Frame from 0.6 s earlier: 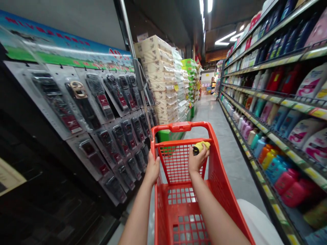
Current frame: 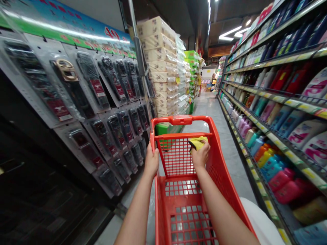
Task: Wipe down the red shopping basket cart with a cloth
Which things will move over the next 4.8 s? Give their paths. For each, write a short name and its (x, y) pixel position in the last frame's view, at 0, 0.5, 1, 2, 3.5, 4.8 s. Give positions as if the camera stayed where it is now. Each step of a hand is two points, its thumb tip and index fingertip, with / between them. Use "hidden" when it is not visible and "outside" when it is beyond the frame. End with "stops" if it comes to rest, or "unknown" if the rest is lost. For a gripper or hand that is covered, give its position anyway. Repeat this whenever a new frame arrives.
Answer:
yellow and black cleaning cloth: (197, 143) (190, 133) (162, 139) (187, 142) (195, 147) (161, 144)
right hand: (194, 148)/(199, 140) (192, 141)/(189, 134) (161, 147)/(156, 143) (182, 150)/(183, 141) (193, 153)/(194, 143) (163, 152)/(159, 148)

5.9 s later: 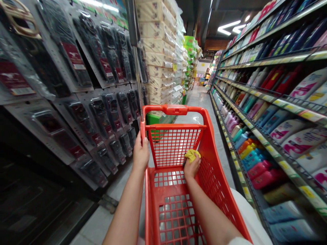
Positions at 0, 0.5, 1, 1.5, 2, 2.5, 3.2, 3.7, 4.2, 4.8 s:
yellow and black cleaning cloth: (192, 155) (158, 169) (154, 176) (154, 195) (182, 172) (164, 174) (162, 186) (159, 182) (188, 168) (153, 193)
right hand: (191, 160)/(194, 156) (162, 172)/(159, 168) (161, 177)/(159, 171) (155, 199)/(156, 192) (179, 177)/(182, 171) (169, 179)/(164, 175) (164, 196)/(159, 190) (164, 189)/(158, 183) (190, 171)/(189, 172) (156, 207)/(152, 202)

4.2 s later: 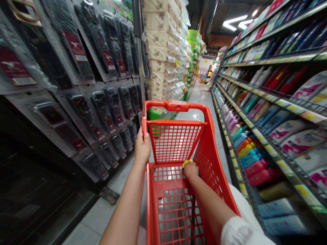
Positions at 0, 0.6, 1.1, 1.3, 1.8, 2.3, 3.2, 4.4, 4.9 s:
yellow and black cleaning cloth: (188, 164) (153, 187) (154, 179) (150, 149) (164, 226) (157, 210) (165, 190) (165, 181) (161, 193)
left hand: (149, 132)/(145, 123) (147, 132)/(142, 124) (136, 132)/(143, 125) (130, 133)/(142, 126) (147, 133)/(143, 125) stops
right hand: (189, 167)/(188, 168) (155, 199)/(151, 195) (148, 184)/(146, 172) (144, 161)/(141, 154) (156, 244)/(153, 228) (150, 208)/(145, 195) (166, 175)/(169, 171) (165, 194)/(163, 177) (165, 206)/(159, 194)

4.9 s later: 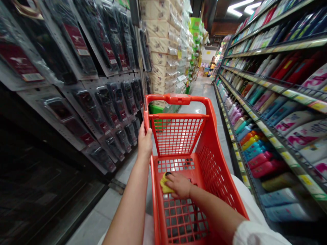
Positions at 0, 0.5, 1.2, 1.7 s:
yellow and black cleaning cloth: (166, 183) (165, 189) (156, 167) (169, 187)
right hand: (170, 194)/(164, 184) (170, 199)/(162, 183) (158, 171)/(154, 166) (174, 195)/(171, 192)

